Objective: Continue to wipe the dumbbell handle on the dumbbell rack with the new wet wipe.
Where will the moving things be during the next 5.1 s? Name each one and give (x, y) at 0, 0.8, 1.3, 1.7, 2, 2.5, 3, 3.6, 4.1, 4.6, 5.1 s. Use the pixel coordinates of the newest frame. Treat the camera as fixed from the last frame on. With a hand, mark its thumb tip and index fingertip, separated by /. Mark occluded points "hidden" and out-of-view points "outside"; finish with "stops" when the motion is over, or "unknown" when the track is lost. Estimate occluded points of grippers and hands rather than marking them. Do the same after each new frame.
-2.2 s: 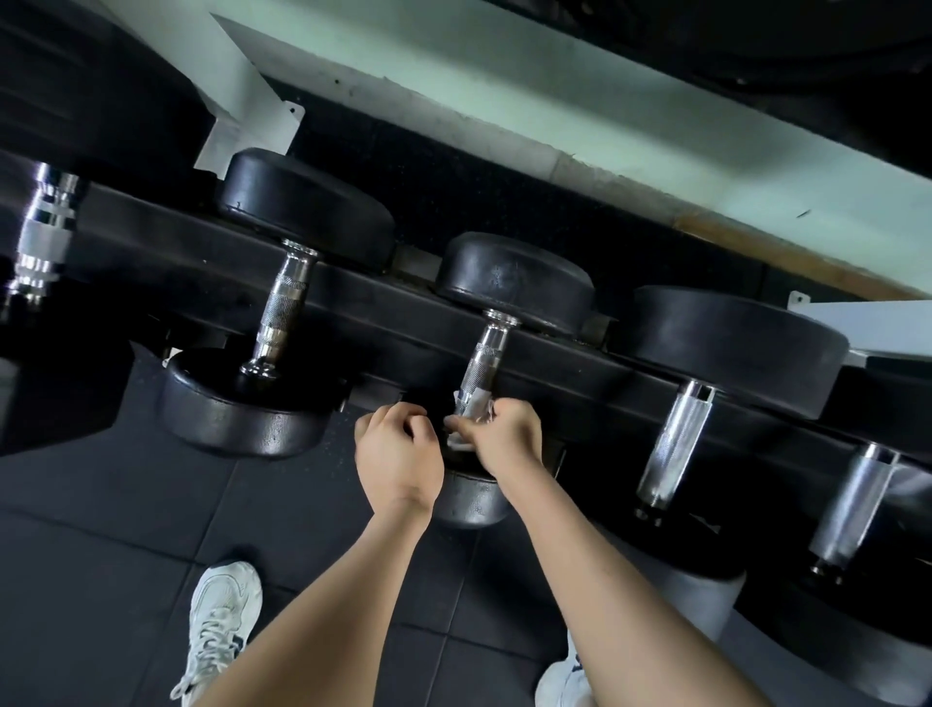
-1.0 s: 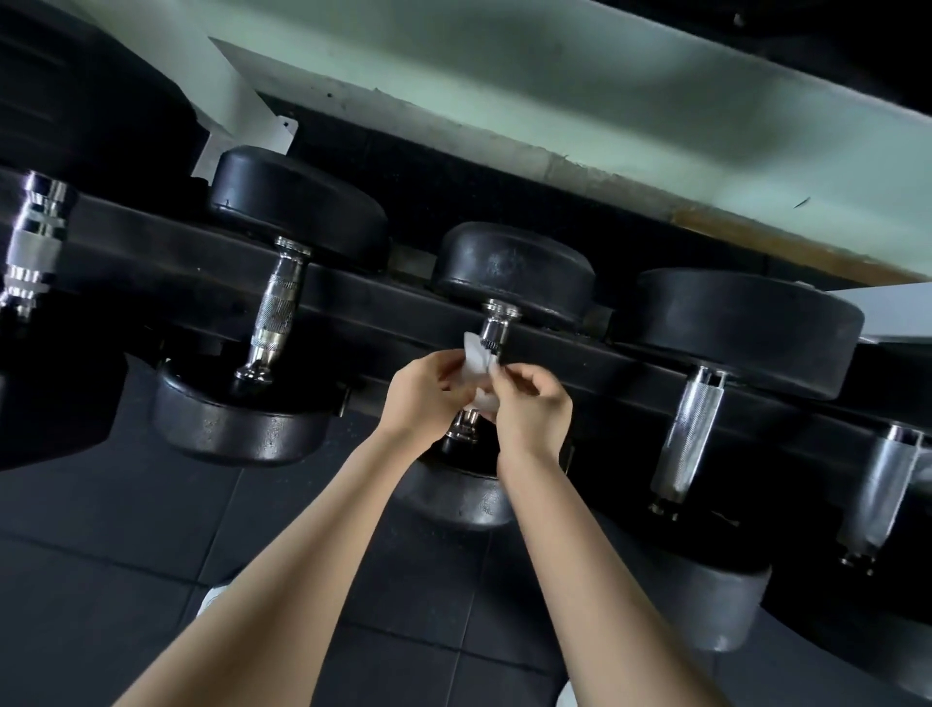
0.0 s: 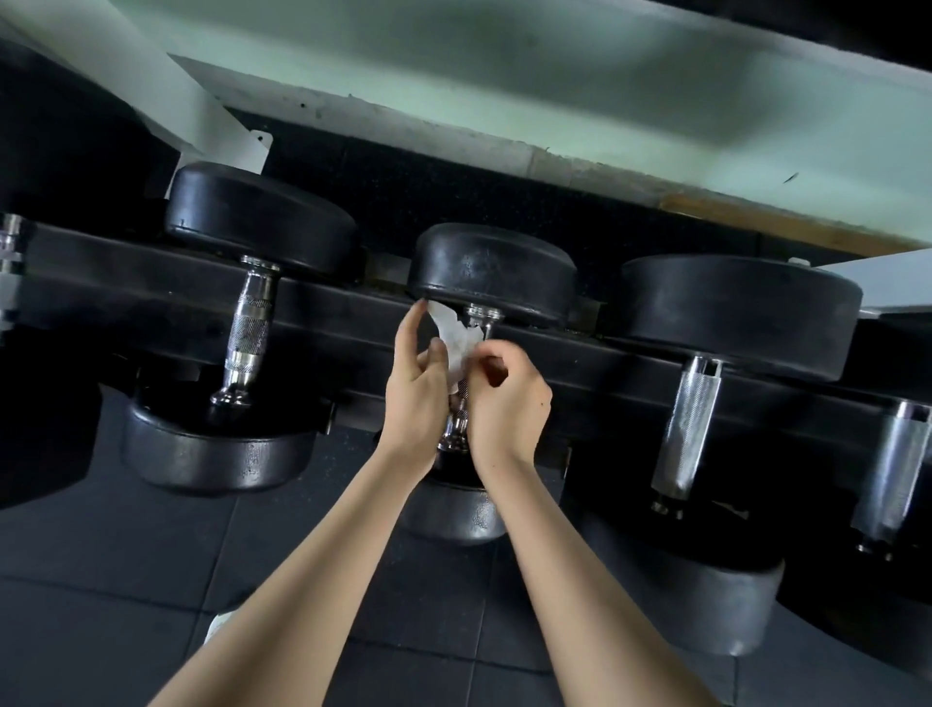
white wet wipe: (454, 337) (480, 348) (475, 350) (456, 424) (461, 406) (469, 358) (466, 381) (474, 429) (725, 535) (801, 511) (750, 456)
left hand: (438, 338)/(433, 306) (487, 358)/(484, 368) (498, 353)/(494, 359) (438, 420)/(443, 411) (485, 415)/(470, 407) (485, 341)/(482, 343) (494, 388)/(472, 376) (494, 429)/(477, 443) (733, 473)/(756, 501) (707, 552)/(685, 532) (713, 534)/(683, 498)
right hand: (475, 354)/(469, 345) (521, 438)/(509, 415) (524, 443)/(504, 419) (525, 444)/(508, 421) (526, 444)/(509, 420) (528, 442)/(507, 418) (528, 445)/(507, 423) (551, 445)/(547, 421) (709, 550)/(685, 508) (791, 524)/(794, 499) (763, 479)/(752, 440)

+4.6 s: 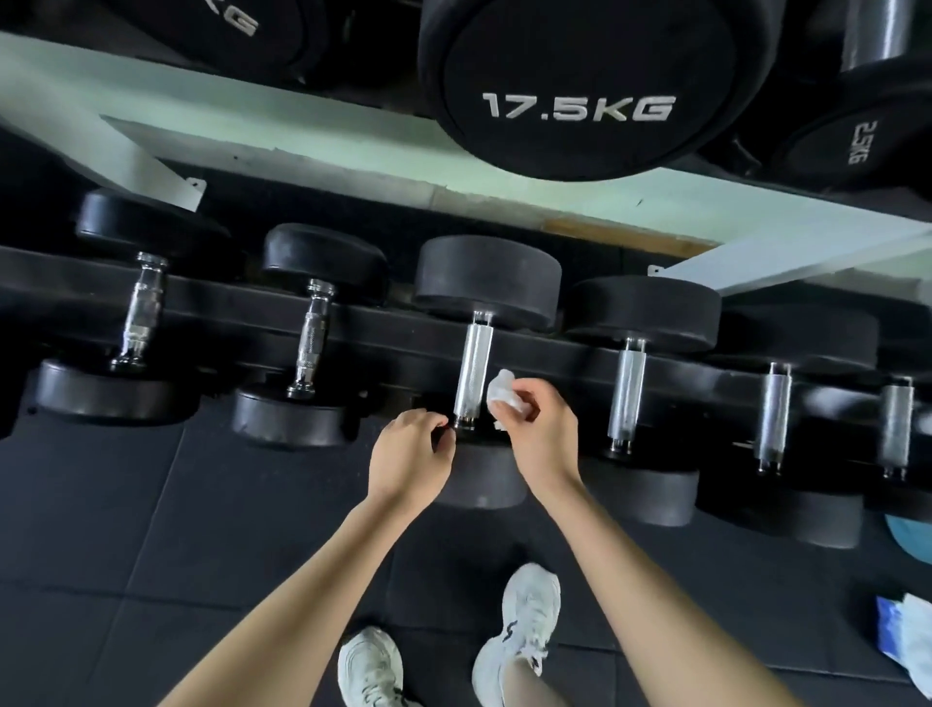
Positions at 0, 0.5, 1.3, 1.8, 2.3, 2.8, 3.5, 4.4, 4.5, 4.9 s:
white wet wipe: (505, 394) (501, 373) (480, 348) (472, 339) (502, 359) (494, 357) (481, 394) (480, 359) (484, 378) (496, 401)
left hand: (449, 427)/(447, 422) (455, 417)/(460, 408) (456, 405)/(465, 391) (434, 384)/(435, 355) (428, 384)/(430, 355) (440, 380)/(444, 365) (443, 380)/(445, 364) (440, 381)/(441, 356) stops
right hand: (497, 401)/(504, 387) (509, 387)/(503, 363) (489, 359)/(469, 349) (471, 341)/(459, 324) (501, 360)/(492, 351) (489, 346)/(483, 338) (463, 394)/(460, 377) (464, 373)/(468, 347) (461, 397)/(465, 368) (499, 419)/(486, 391)

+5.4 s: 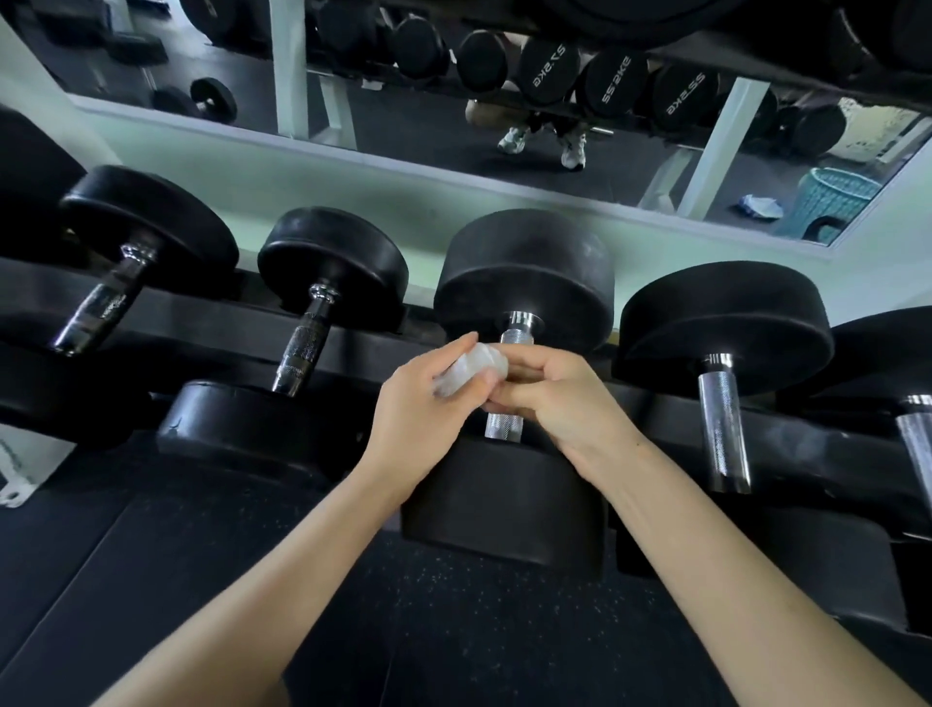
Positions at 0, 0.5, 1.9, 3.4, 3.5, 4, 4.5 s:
white wet wipe: (473, 369) (483, 366) (494, 367) (502, 373) (505, 365) (473, 422) (602, 347)
left hand: (493, 369)/(482, 328) (498, 351)/(483, 357) (521, 352)/(517, 360) (537, 344)/(516, 364) (536, 330)/(521, 348) (516, 418)/(482, 430) (632, 317)/(648, 312)
right hand: (487, 392)/(470, 352) (579, 386)/(570, 356) (552, 388)/(548, 360) (552, 390)/(545, 361) (552, 390)/(545, 359) (569, 392)/(561, 359) (676, 328)/(667, 315)

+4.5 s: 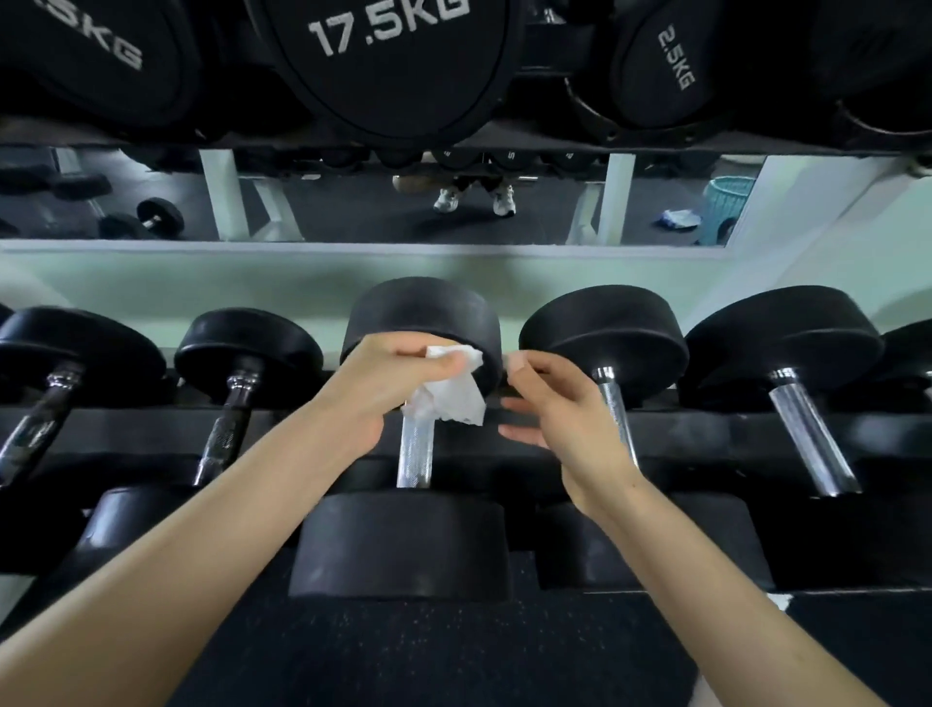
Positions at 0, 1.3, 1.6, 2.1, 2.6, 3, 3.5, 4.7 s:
white wet wipe: (450, 388) (620, 410) (624, 465) (612, 414) (604, 390) (625, 445) (620, 430) (659, 438)
left hand: (470, 358)/(480, 352) (613, 534)/(632, 490) (614, 535)/(631, 493) (615, 536)/(634, 492) (615, 536)/(632, 492) (616, 536)/(636, 491) (616, 535)/(638, 489) (608, 337)/(610, 308)
right hand: (506, 360)/(503, 350) (602, 415)/(653, 422) (612, 473)/(671, 476) (593, 416)/(614, 434) (587, 378)/(602, 399) (603, 451)/(639, 457) (597, 423)/(597, 430) (671, 440)/(653, 416)

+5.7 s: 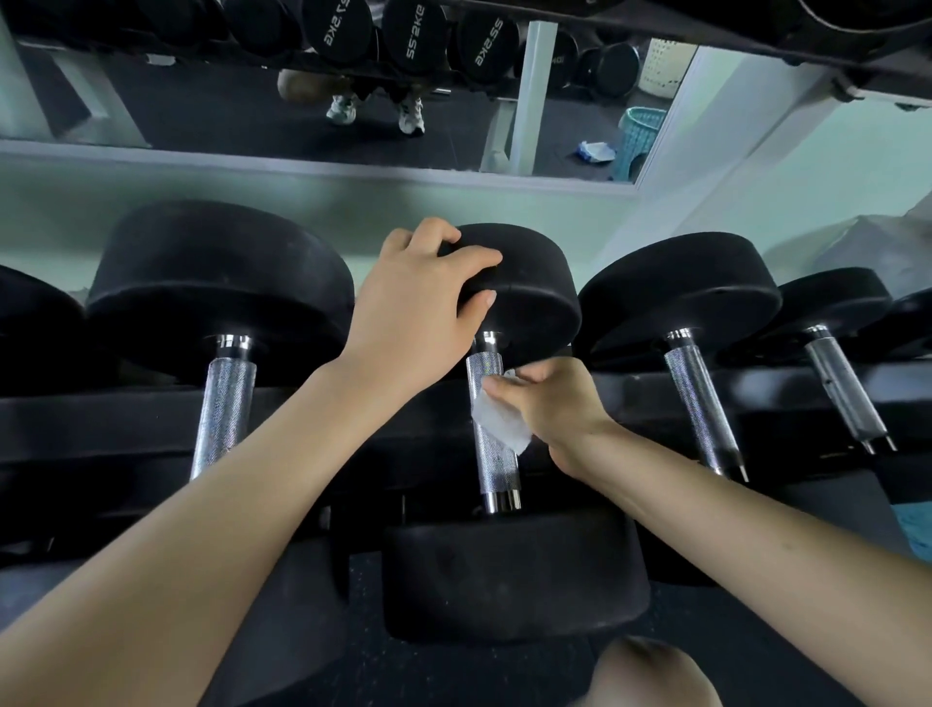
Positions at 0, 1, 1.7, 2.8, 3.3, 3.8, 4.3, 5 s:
white wet wipe: (501, 414) (503, 402) (497, 424) (478, 410) (498, 372) (482, 387) (488, 402) (470, 365)
left hand: (485, 286)/(492, 247) (473, 269)/(483, 242) (493, 407)/(482, 380) (489, 388)/(484, 387) (489, 341)/(489, 364) (494, 366)/(466, 367) (473, 394)/(474, 398) (468, 369)/(462, 382)
right hand: (481, 376)/(503, 407) (496, 386)/(505, 385) (478, 399)/(476, 388) (532, 400)/(517, 415) (522, 415)/(513, 432) (529, 419)/(552, 454) (535, 400)/(530, 423) (521, 390)/(511, 416)

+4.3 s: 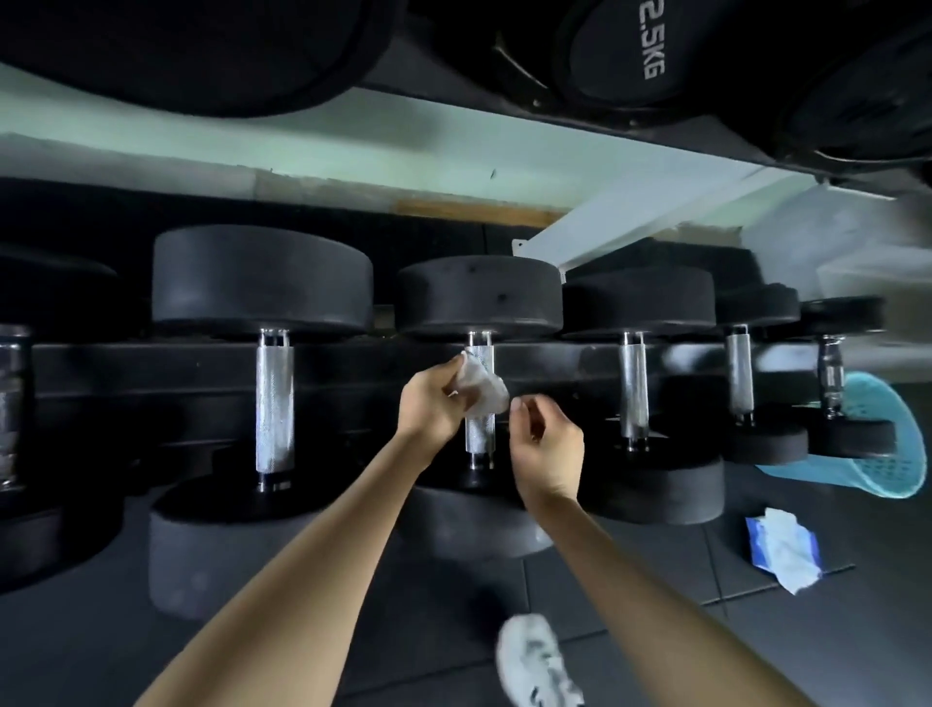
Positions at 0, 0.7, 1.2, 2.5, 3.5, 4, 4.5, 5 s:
white wet wipe: (481, 386) (468, 350) (469, 359) (471, 353) (472, 446) (476, 428) (465, 432) (629, 405)
left hand: (470, 381)/(469, 378) (468, 358)/(459, 360) (475, 350)/(477, 358) (479, 350)/(480, 349) (494, 438)/(490, 428) (500, 440)/(464, 446) (493, 439)/(472, 438) (631, 449)/(652, 404)
right hand: (518, 402)/(512, 420) (510, 402)/(499, 410) (514, 413)/(503, 426) (519, 415)/(505, 425) (518, 410)/(505, 426) (535, 407)/(520, 406) (569, 412)/(558, 401) (621, 414)/(620, 382)

